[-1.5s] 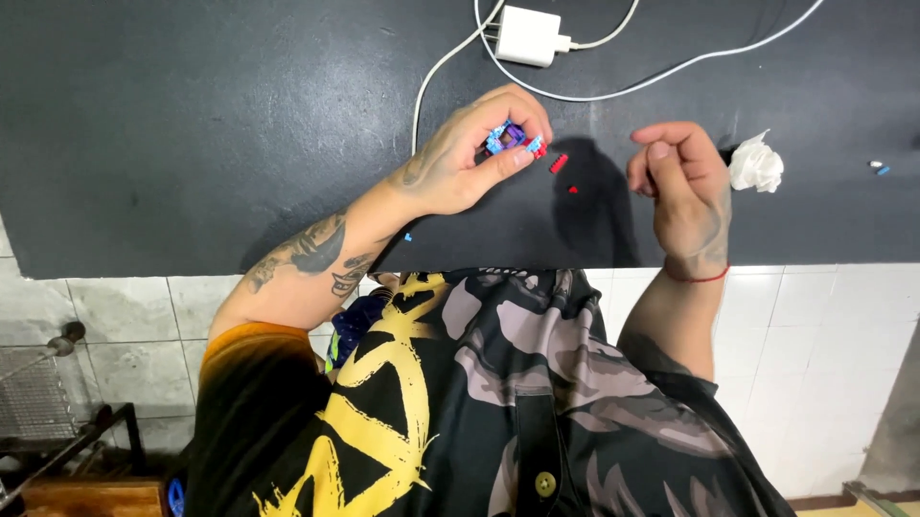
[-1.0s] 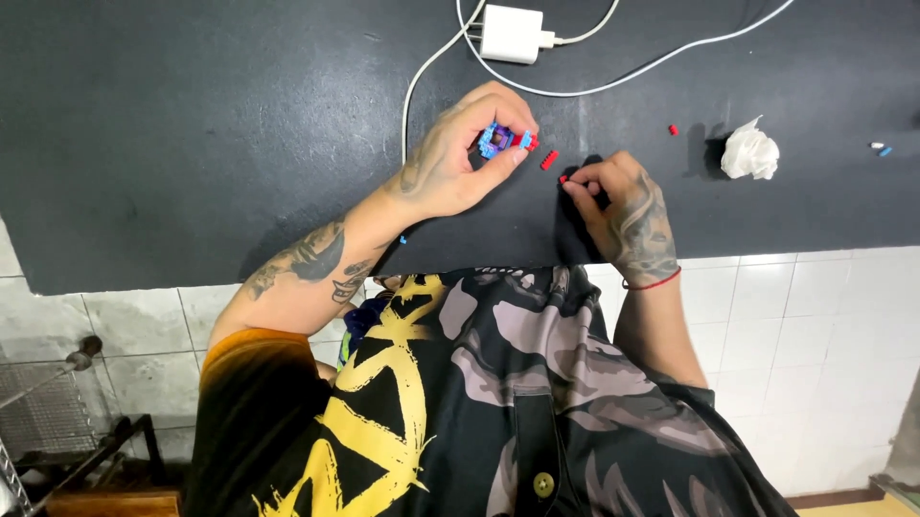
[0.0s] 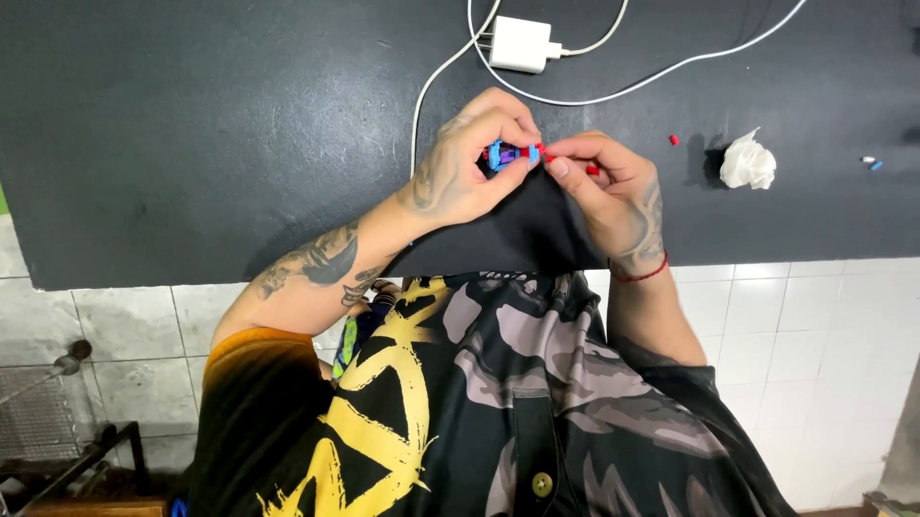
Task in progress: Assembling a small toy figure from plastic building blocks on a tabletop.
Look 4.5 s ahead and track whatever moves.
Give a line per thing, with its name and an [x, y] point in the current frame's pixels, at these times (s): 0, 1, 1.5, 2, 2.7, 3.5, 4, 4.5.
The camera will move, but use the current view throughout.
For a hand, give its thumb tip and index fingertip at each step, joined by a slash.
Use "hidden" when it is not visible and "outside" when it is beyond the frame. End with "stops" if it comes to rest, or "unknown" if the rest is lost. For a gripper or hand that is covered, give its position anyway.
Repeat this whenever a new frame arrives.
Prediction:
blue, purple and red block figure: [512, 155] [508, 151] [511, 156] [511, 165] [507, 157] [560, 57] [786, 185] outside
tiny red block: [549, 158] [537, 142] [533, 142] [533, 153] hidden hidden [879, 196] outside
left hand: [534, 157]/[528, 151] [517, 144]/[519, 140] [516, 144]/[518, 145] [524, 152]/[524, 159] [532, 156]/[529, 147] [586, 53]/[596, 50] [820, 187]/[806, 173] outside
right hand: [553, 165]/[549, 154] [552, 140]/[537, 141] [544, 146]/[537, 144] [542, 156]/[539, 164] [598, 153]/[577, 145] [661, 172]/[659, 166] [829, 172]/[825, 165] outside

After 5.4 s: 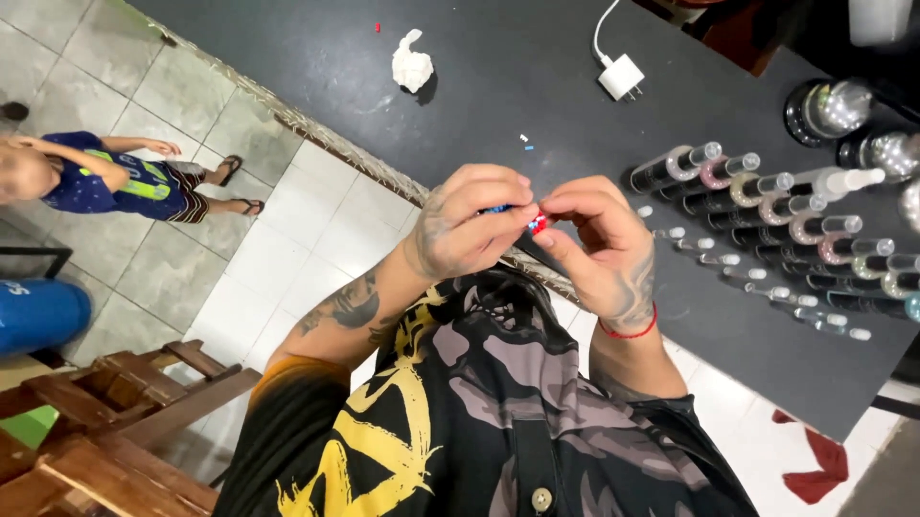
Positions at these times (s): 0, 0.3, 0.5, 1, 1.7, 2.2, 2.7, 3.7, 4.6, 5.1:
blue, purple and red block figure: [517, 217] [474, 267] [440, 322] [413, 359] [616, 288] [584, 326] [451, 367] [361, 382] [300, 307] [269, 328]
left hand: [533, 215]/[537, 213] [492, 270]/[495, 265] [456, 325]/[455, 325] [402, 360]/[417, 336] [624, 320]/[595, 261] [586, 346]/[561, 284] [447, 390]/[437, 325] [352, 399]/[345, 349] [294, 326]/[278, 280] [268, 344]/[255, 302]
right hand: [539, 231]/[549, 203] [496, 280]/[503, 253] [461, 328]/[465, 306] [437, 370]/[431, 327] [617, 297]/[629, 264] [655, 331]/[616, 293] [498, 391]/[486, 361] [548, 154]/[554, 146] [572, 136]/[567, 127] [551, 112]/[554, 111]

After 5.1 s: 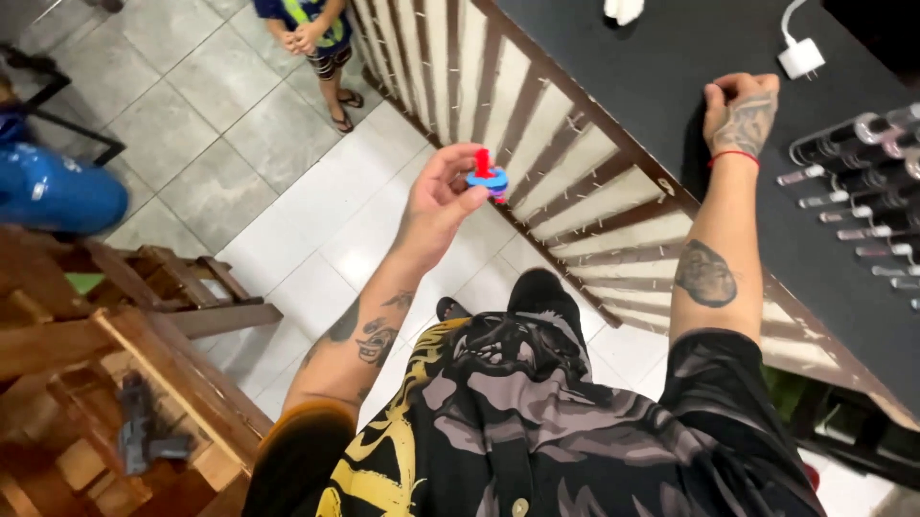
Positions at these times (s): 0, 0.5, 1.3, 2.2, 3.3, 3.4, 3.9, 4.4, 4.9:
blue, purple and red block figure: [487, 178] [477, 197] [495, 214] [493, 233] [619, 218] [639, 216] [626, 188] [596, 134] [670, 144]
tiny white block: hidden hidden [763, 76] [754, 73] [757, 75] [751, 78] [708, 94] [699, 107] [755, 147]
left hand: [485, 192]/[479, 151] [482, 211]/[476, 169] [501, 230]/[502, 195] [508, 245]/[503, 195] [618, 249]/[604, 207] [641, 247]/[625, 203] [606, 193]/[620, 166] [562, 121]/[613, 106] [644, 123]/[681, 123]
right hand: [712, 86]/[715, 86] [777, 79]/[764, 79] [772, 80]/[760, 80] [764, 78]/[752, 79] [765, 79]/[752, 82] [760, 83]/[746, 85] [720, 96]/[708, 100] [711, 107]/[700, 111] [768, 143]/[753, 147]

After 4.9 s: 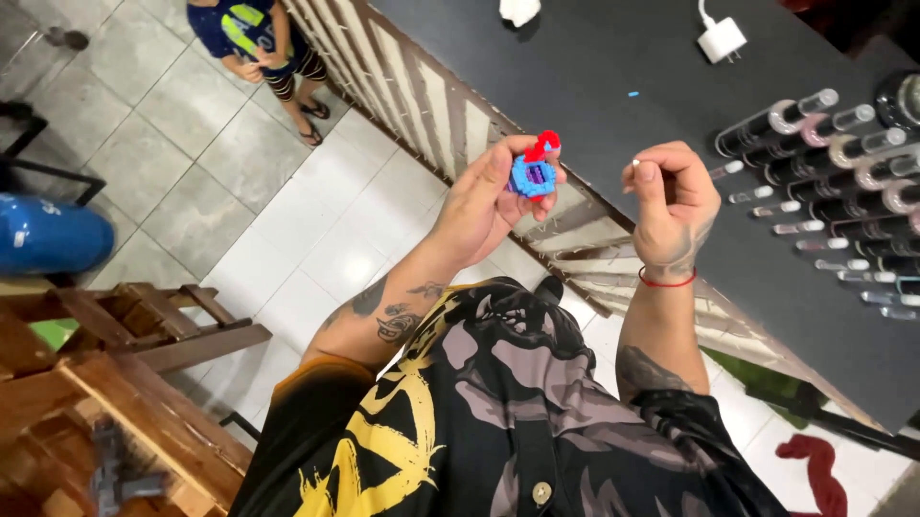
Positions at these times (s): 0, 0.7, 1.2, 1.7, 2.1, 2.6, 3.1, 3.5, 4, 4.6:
blue, purple and red block figure: [535, 172] [574, 194] [574, 194] [598, 198] [602, 185] [601, 179] [594, 168] [602, 183] [593, 201] [601, 245]
tiny white block: [635, 162] [642, 196] [626, 193] [646, 200] [644, 204] [629, 193] [632, 185] [619, 184] [604, 201] [604, 238]
left hand: [500, 154]/[546, 148] [605, 234]/[580, 170] [612, 233]/[575, 152] [629, 240]/[621, 163] [611, 213]/[612, 167] [594, 195]/[604, 161] [586, 186]/[604, 129] [605, 210]/[597, 146] [599, 233]/[583, 171] [608, 276]/[592, 219]
right hand: [645, 159]/[635, 162] [651, 194]/[640, 196] [638, 194]/[640, 189] [658, 205]/[652, 200] [653, 207]/[652, 202] [638, 192]/[639, 190] [638, 186]/[638, 179] [625, 186]/[629, 182] [606, 202]/[612, 201] [598, 247]/[607, 242]

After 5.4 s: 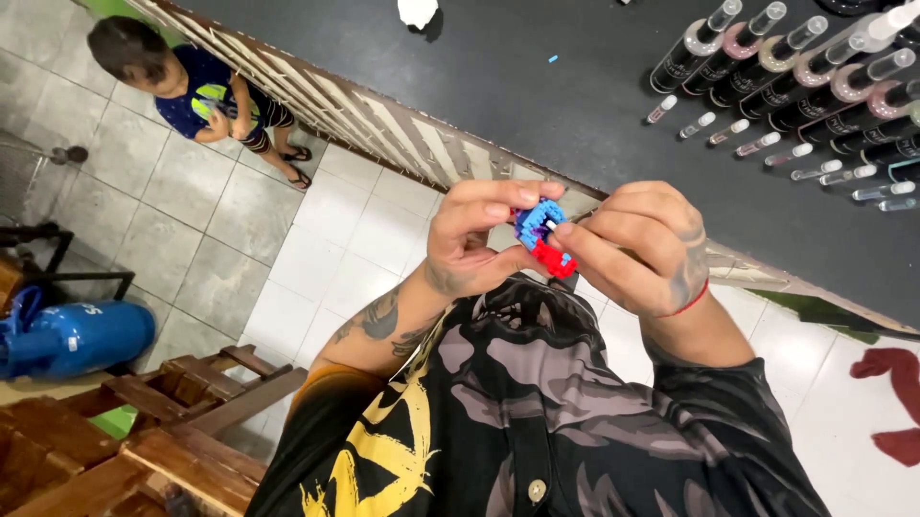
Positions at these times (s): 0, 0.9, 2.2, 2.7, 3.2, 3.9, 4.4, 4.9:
blue, purple and red block figure: [543, 234] [562, 230] [664, 226] [628, 335] [632, 470] outside [611, 468] [611, 461]
tiny white block: [552, 224] [566, 216] [745, 188] [665, 392] [640, 502] hidden hidden hidden
left hand: [553, 268]/[504, 209] [573, 266]/[537, 210] [624, 229]/[665, 177] [590, 337]/[627, 288] [595, 484]/[612, 415] outside/[635, 461] [584, 510]/[591, 427] [586, 502]/[589, 415]
right hand: [561, 235]/[557, 228] [590, 218]/[576, 216] [745, 186]/[757, 182] [694, 408]/[666, 391] [656, 507]/[648, 505] outside [633, 479]/[635, 499] [623, 461]/[617, 463]

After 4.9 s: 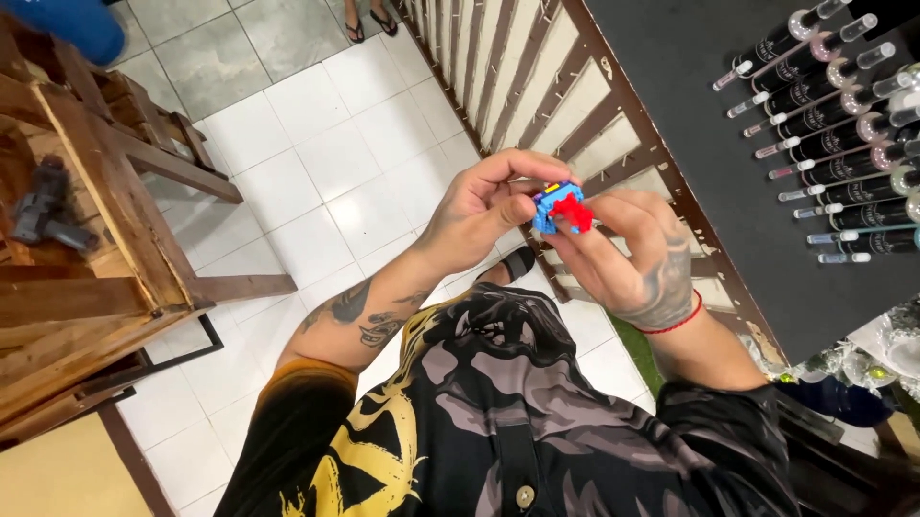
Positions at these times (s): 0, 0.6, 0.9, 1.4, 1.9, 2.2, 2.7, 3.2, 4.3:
blue, purple and red block figure: [559, 210] [572, 197] [560, 165] [584, 52] [607, 12] outside outside outside outside
left hand: [531, 204]/[564, 170] [547, 201]/[576, 160] [533, 155]/[556, 144] [558, 41]/[585, 32] outside outside outside outside outside
right hand: [560, 231]/[562, 216] [567, 217]/[572, 210] [562, 189]/[571, 169] outside [672, 6]/[679, 7] [680, 7]/[685, 14] outside outside outside

